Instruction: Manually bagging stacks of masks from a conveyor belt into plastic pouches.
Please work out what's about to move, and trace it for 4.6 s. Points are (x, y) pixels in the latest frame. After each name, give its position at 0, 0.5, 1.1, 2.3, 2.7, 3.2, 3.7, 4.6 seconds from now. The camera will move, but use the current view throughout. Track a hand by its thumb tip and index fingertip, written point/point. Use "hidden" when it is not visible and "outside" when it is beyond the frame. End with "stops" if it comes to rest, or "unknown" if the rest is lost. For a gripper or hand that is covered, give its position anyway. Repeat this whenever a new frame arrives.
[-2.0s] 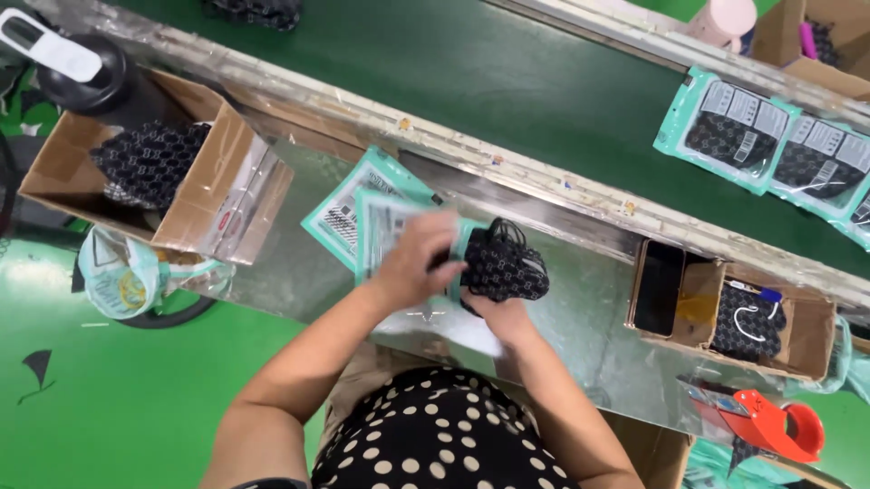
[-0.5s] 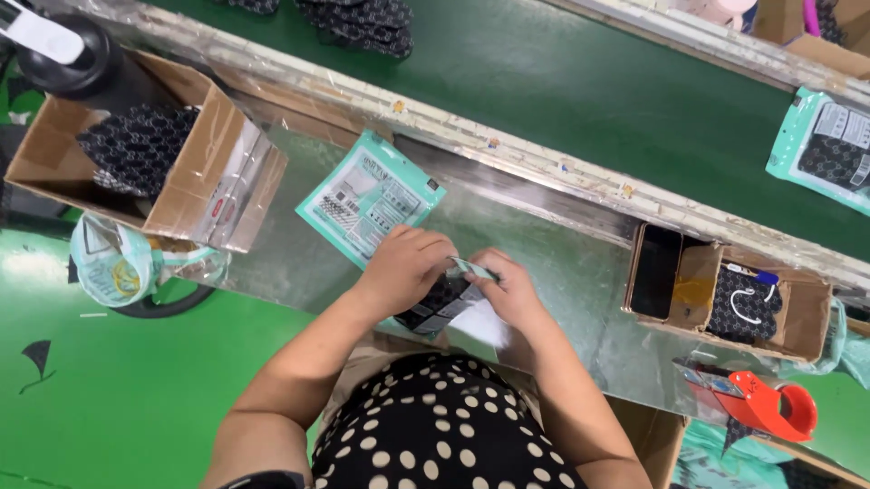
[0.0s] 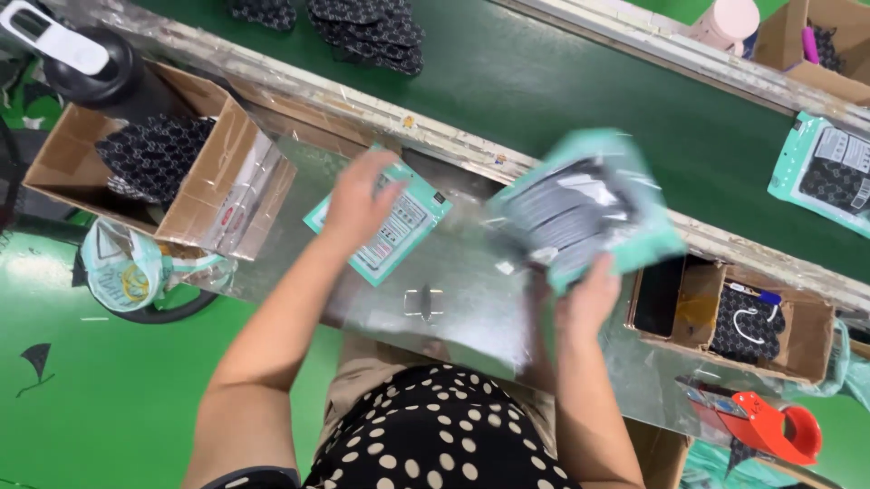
teal plastic pouch: (587, 211) (792, 136) stops
stack of black patterned masks: (587, 206) (784, 143) stops
teal plastic pouch: (383, 220) (383, 220) (383, 220) (373, 219) (422, 212) (441, 254) (456, 294) (497, 293)
stack of black patterned masks: (367, 31) (364, 6) (500, 203) (504, 271) (509, 259) (514, 266) (455, 299) (470, 301)
left hand: (401, 184)/(392, 159) (417, 87)/(387, 26) (458, 236)/(479, 228) (405, 200)/(395, 190) (441, 248)/(455, 236) (470, 236)/(465, 199) (488, 269)/(485, 264) (476, 278)/(480, 264)
right hand: (580, 249)/(567, 255) (483, 279)/(484, 270) (501, 267)/(508, 223) (490, 288)/(495, 280) (489, 278)/(495, 260) (476, 294)/(479, 272) (454, 313)/(459, 289) (493, 286)/(496, 283)

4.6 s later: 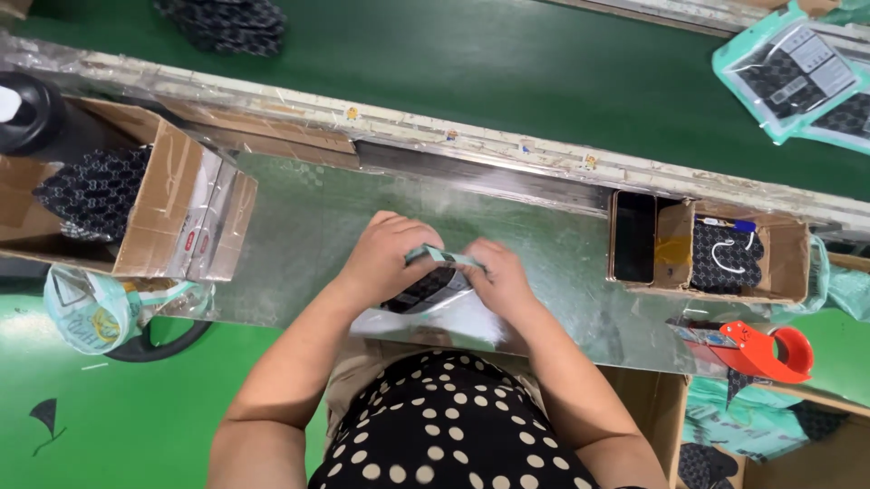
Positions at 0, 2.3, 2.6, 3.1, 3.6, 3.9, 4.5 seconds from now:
stack of teal plastic pouches: hidden (637, 432) (692, 450) (788, 399) (498, 297) (428, 276) (284, 257)
left hand: (435, 262)/(435, 247) (415, 320)/(416, 314) (410, 326)/(412, 318) (534, 397)/(576, 335) (453, 279)/(461, 256) (386, 270)/(391, 248) (248, 235)/(244, 218)
right hand: (459, 266)/(462, 262) (653, 442)/(666, 447) (704, 459)/(702, 460) (813, 461)/(797, 429) (535, 317)/(543, 298) (479, 303)/(479, 298) (470, 283)/(471, 287)

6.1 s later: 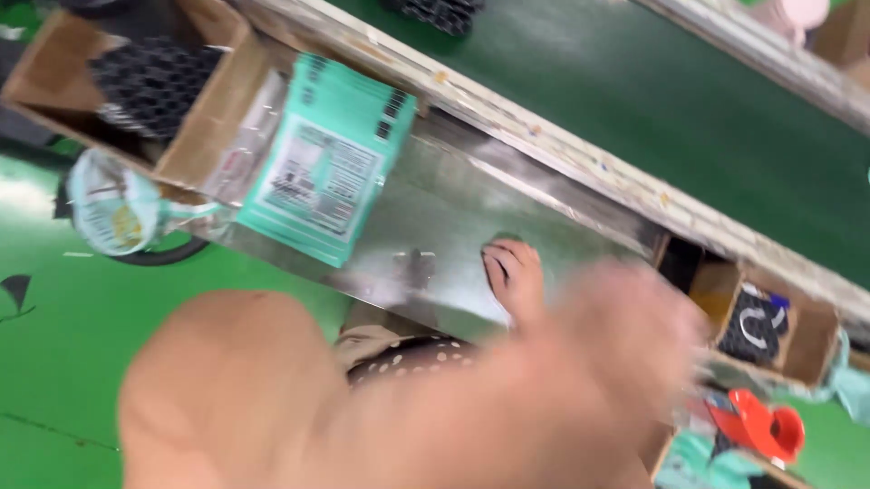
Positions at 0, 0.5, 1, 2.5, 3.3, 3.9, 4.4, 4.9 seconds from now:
stack of black patterned masks: (438, 14) (438, 14) (438, 14) (438, 14) (572, 126) (502, 238) (482, 261) (503, 245)
right hand: (487, 261)/(489, 253) (495, 268)/(496, 260) (494, 266)/(496, 259) (490, 269)/(493, 261) (542, 245)/(600, 217) (493, 261)/(559, 218) (478, 268)/(500, 246) (496, 267)/(494, 253)

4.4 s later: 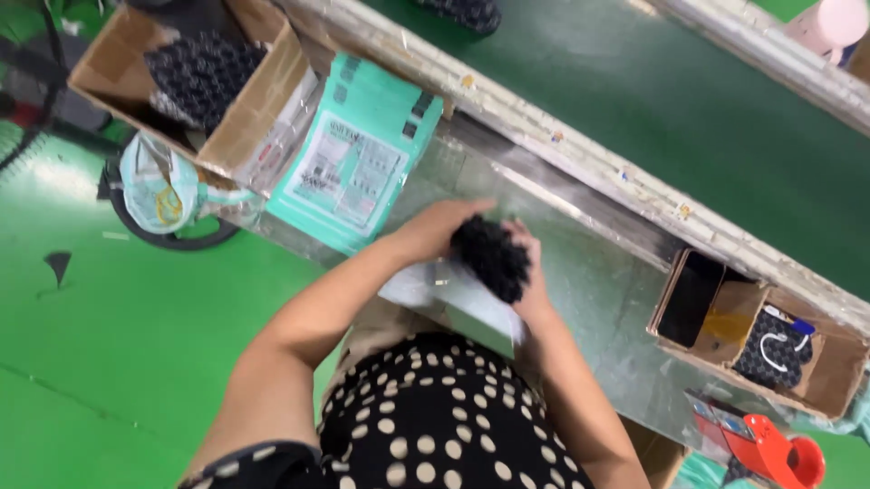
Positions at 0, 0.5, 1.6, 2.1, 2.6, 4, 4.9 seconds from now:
stack of teal plastic pouches: (353, 156) (353, 156) (353, 156) (353, 156) (353, 156) (395, 171) (380, 173)
stack of black patterned masks: (491, 257) (512, 244) (512, 242) (511, 242) (512, 241) (522, 243) (563, 245)
teal plastic pouch: hidden hidden hidden hidden hidden (390, 188) (496, 209)
left hand: (461, 245)/(496, 203) (384, 145)/(377, 124) (381, 152)/(373, 134) (379, 150)/(366, 130) (370, 145)/(357, 119) (393, 166)/(386, 152) (488, 252)/(501, 244)
right hand: (487, 264)/(510, 243) (505, 266)/(503, 252) (499, 256)/(498, 244) (498, 256)/(497, 243) (501, 259)/(499, 250) (500, 257)/(504, 245) (512, 257)/(517, 241)

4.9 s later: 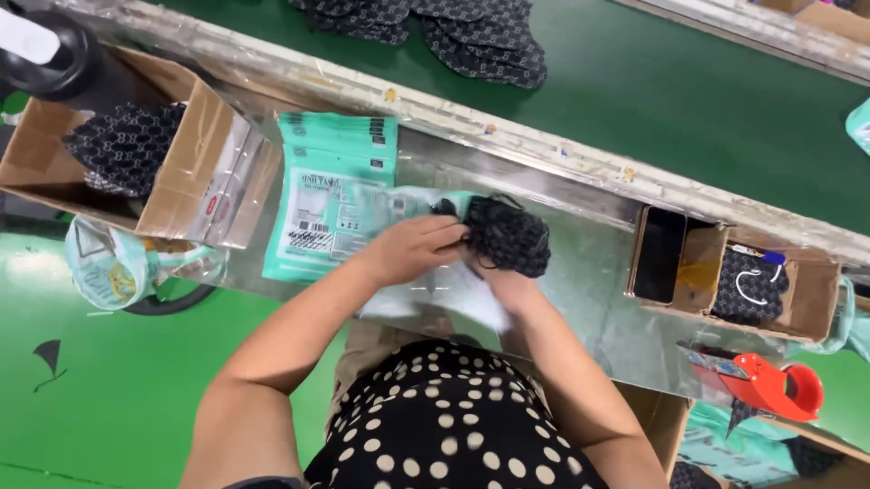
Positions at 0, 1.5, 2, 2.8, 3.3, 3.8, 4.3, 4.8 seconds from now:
stack of black patterned masks: (503, 235) (475, 264) (759, 176) outside stops
teal plastic pouch: (405, 220) (475, 256) (741, 164) outside stops
stack of black patterned masks: (483, 41) (483, 41) (493, 18) (498, 243) (481, 259) (493, 239) (504, 238) (464, 271)
teal plastic pouch: hidden hidden hidden hidden (322, 214) (382, 181) (440, 235) (461, 259)
left hand: (445, 253)/(455, 243) (489, 223)/(478, 216) (512, 78)/(498, 4) (470, 258)/(468, 194) (353, 185)/(344, 170) (403, 217)/(406, 209) (457, 213)/(454, 200) (480, 228)/(480, 222)
right hand: (475, 252)/(478, 236) (503, 249)/(507, 249) (602, 245)/(598, 226) (483, 276)/(504, 232) (482, 271)/(485, 236) (474, 267)/(477, 260) (471, 270)/(470, 250) (460, 280)/(457, 264)

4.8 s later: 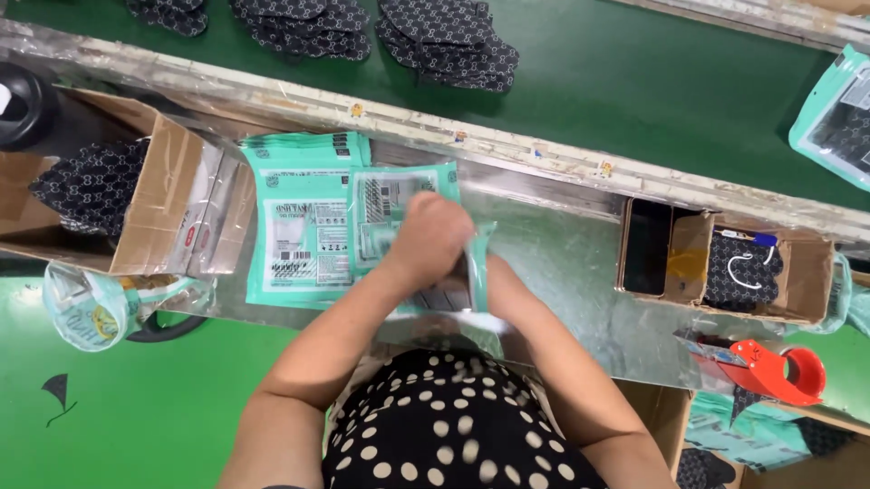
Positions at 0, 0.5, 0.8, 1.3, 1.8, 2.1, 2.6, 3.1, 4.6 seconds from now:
stack of black patterned masks: (443, 283) (444, 285) (441, 272) (762, 92) stops
teal plastic pouch: (438, 272) (451, 278) (448, 262) (755, 82) stops
stack of black patterned masks: (446, 43) (446, 43) (446, 43) (444, 26) (523, 224) (506, 242) (539, 247) (535, 234) (447, 245)
teal plastic pouch: (394, 206) (394, 206) (394, 206) (394, 206) (394, 206) (394, 206) (413, 214) (430, 215) (422, 238)
left hand: (461, 235)/(461, 230) (469, 246)/(462, 240) (459, 237)/(449, 226) (465, 82)/(455, 35) (493, 253)/(503, 186) (475, 246)/(493, 196) (442, 222)/(441, 207) (459, 257)/(466, 247) (424, 198)/(481, 200)
right hand: (450, 288)/(446, 272) (474, 258)/(475, 253) (482, 262)/(487, 259) (557, 245)/(552, 232) (512, 258)/(547, 208) (494, 275)/(515, 230) (527, 266)/(527, 247) (510, 250)/(514, 238) (459, 302)/(473, 231)

